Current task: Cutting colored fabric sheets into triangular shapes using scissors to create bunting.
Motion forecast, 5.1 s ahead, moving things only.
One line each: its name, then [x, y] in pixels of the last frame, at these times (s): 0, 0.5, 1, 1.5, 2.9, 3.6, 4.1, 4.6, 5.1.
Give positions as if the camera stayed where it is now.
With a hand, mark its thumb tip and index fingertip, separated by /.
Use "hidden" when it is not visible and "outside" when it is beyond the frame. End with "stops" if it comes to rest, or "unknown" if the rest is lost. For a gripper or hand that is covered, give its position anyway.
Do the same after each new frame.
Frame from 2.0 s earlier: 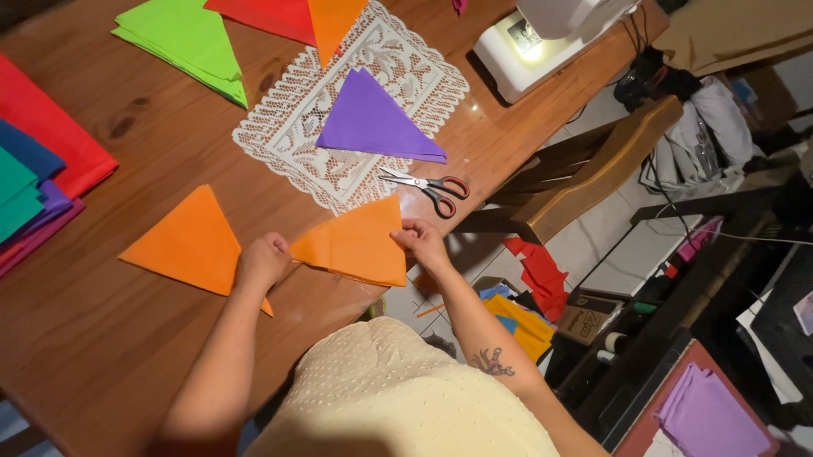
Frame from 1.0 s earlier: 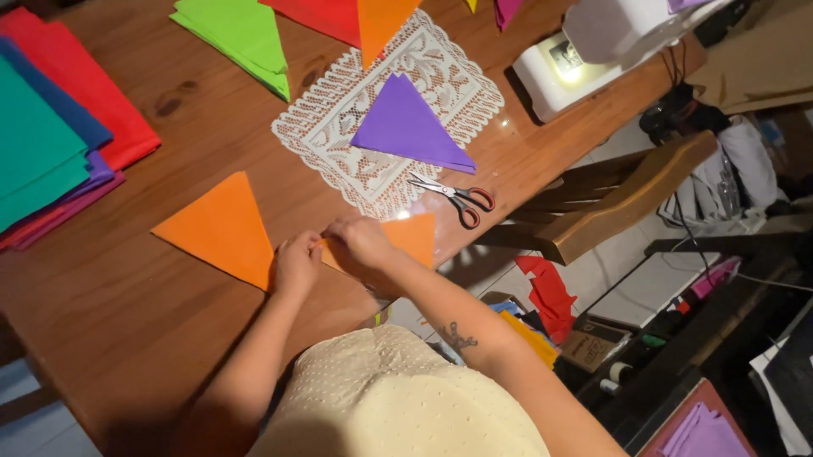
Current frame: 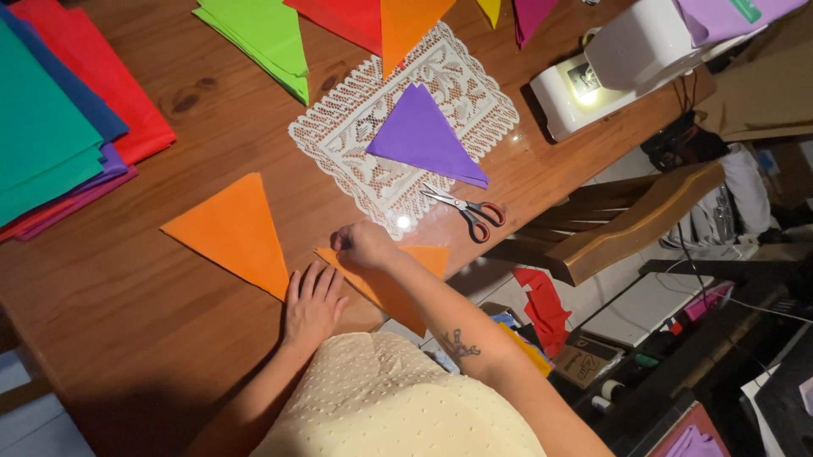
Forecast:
orange fabric triangle: [391, 282] [392, 283] [403, 260] [385, 262] [373, 253] [387, 248] [389, 248] [391, 252] [397, 259]
red and black scissors: [462, 206] [462, 206] [462, 206] [462, 206] [462, 215] [440, 338] [430, 312] [422, 311] [421, 308]
left hand: [350, 296]/[341, 271] [344, 294]/[339, 270] [355, 290]/[355, 279] [360, 285]/[359, 270] [433, 258]/[434, 227] [438, 252]/[439, 218] [439, 252]/[441, 218] [439, 257]/[441, 225] [444, 267]/[444, 235]
right hand: [333, 258]/[335, 251] [335, 257]/[335, 250] [356, 277]/[346, 253] [414, 254]/[415, 226] [470, 239]/[479, 234] [451, 353]/[428, 368] [452, 328]/[413, 341] [437, 325]/[413, 339] [430, 316]/[417, 331]

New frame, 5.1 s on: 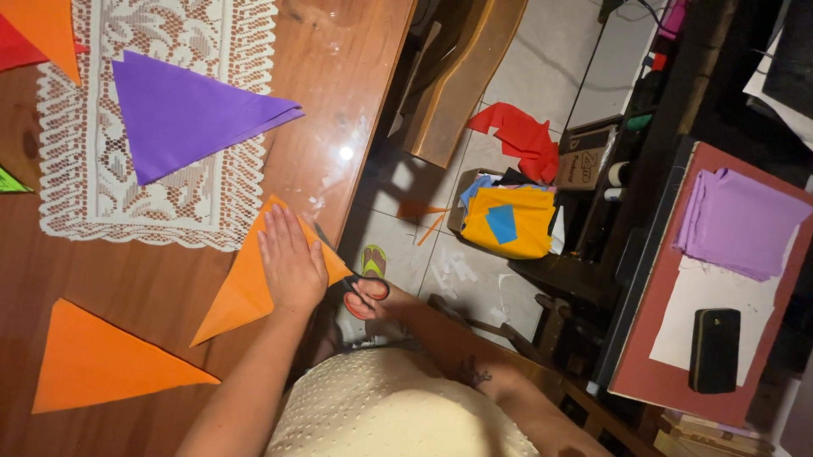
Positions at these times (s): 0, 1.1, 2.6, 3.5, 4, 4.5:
orange fabric triangle: [254, 277] [273, 298] [96, 370] [67, 378] [149, 342] [136, 333]
orange fabric triangle: [46, 25] [46, 25] [46, 25] [46, 25] [46, 25] outside
red and black scissors: [348, 275] [350, 230] [272, 166] stops
left hand: [317, 240]/[289, 209] [355, 286]/[322, 242] [103, 396]/[117, 393] [92, 404]/[32, 416] [120, 363]/[150, 370] [108, 361]/[117, 372]
right hand: [356, 281]/[356, 303] [348, 241]/[359, 268] [103, 366]/[96, 338] [71, 366]/[66, 355] [53, 101]/[67, 85] outside

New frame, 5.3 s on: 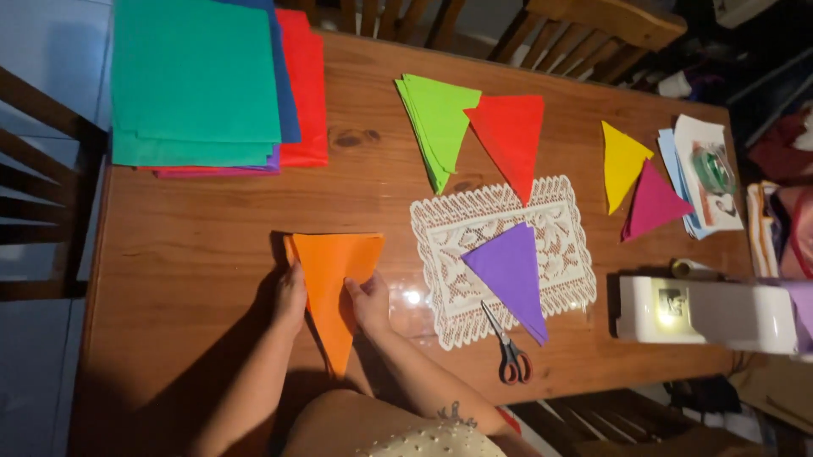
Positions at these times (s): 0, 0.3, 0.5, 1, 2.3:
orange fabric triangle: [334, 282] [341, 280] [355, 296] [370, 296] [579, 141]
left hand: [303, 259]/[304, 259] [333, 270]/[320, 267] [343, 304]/[334, 293] [335, 292]/[324, 258] [371, 267]/[380, 250]
right hand: [345, 279]/[353, 272] [354, 282]/[379, 267] [357, 304]/[371, 277] [385, 323]/[383, 309] [504, 142]/[527, 140]

